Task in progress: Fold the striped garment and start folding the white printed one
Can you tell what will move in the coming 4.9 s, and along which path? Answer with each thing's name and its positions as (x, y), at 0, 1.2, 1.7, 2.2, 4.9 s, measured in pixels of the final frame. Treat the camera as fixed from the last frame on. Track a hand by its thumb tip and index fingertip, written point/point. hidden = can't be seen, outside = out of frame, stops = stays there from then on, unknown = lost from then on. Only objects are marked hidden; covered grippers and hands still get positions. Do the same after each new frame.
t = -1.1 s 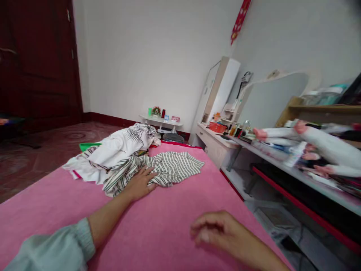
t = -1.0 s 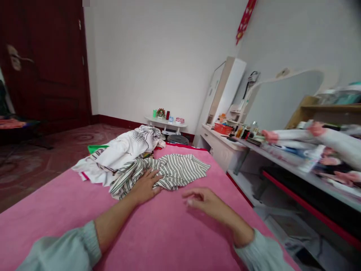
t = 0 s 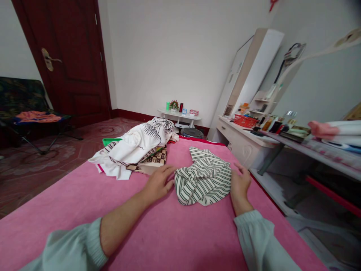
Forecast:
green and white striped T-shirt: (203, 178) (182, 170) (188, 171) (206, 175) (202, 192)
right hand: (229, 168)/(228, 163) (190, 199)/(191, 193) (222, 174)/(222, 176) (239, 156)/(242, 149) (221, 165)/(222, 162)

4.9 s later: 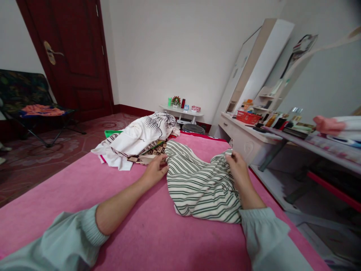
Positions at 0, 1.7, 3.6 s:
green and white striped T-shirt: (202, 184) (211, 184) (204, 161)
left hand: (169, 167)/(170, 158) (178, 148)/(179, 138) unknown
right hand: (221, 159)/(222, 156) (263, 156)/(268, 154) (223, 198)/(220, 187)

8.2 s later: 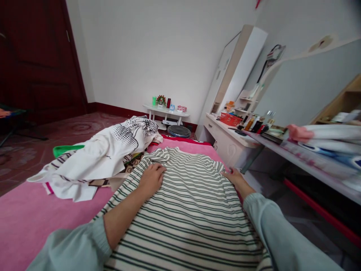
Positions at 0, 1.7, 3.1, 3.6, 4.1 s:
green and white striped T-shirt: (189, 199) (181, 190) (177, 206) (177, 209) (178, 212)
left hand: (162, 175)/(167, 170) (165, 147)/(162, 134) unknown

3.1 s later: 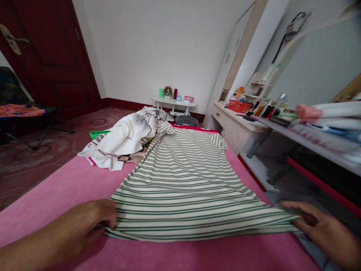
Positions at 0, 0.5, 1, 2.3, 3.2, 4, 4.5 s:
green and white striped T-shirt: (186, 178) (187, 178) (188, 178) (187, 170) (186, 172) (185, 176) (188, 178)

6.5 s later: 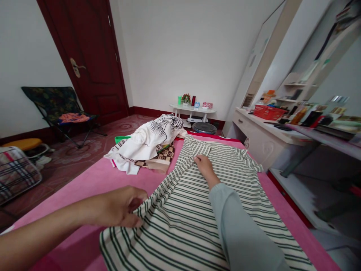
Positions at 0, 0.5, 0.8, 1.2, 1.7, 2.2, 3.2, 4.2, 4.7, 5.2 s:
green and white striped T-shirt: (197, 197) (209, 192) (214, 190) (207, 184) (208, 178) (207, 178) (204, 180) (212, 197) (215, 193) (207, 193)
right hand: (196, 157)/(194, 157) (203, 152)/(202, 151) unknown

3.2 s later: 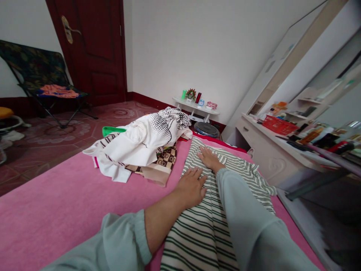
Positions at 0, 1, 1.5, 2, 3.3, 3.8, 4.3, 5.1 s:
green and white striped T-shirt: (209, 197) (222, 227) (220, 216) (215, 220) (213, 213) (213, 208) (210, 205) (210, 203)
left hand: (208, 190)/(208, 177) (198, 178)/(204, 171) (204, 188)/(209, 182) (204, 188)/(209, 179) (206, 188)/(212, 178) (204, 187)/(211, 179) (203, 186)/(210, 180) (200, 183)/(207, 169)
right hand: (199, 154)/(201, 148) (258, 205)/(253, 201) (264, 198)/(265, 186) unknown

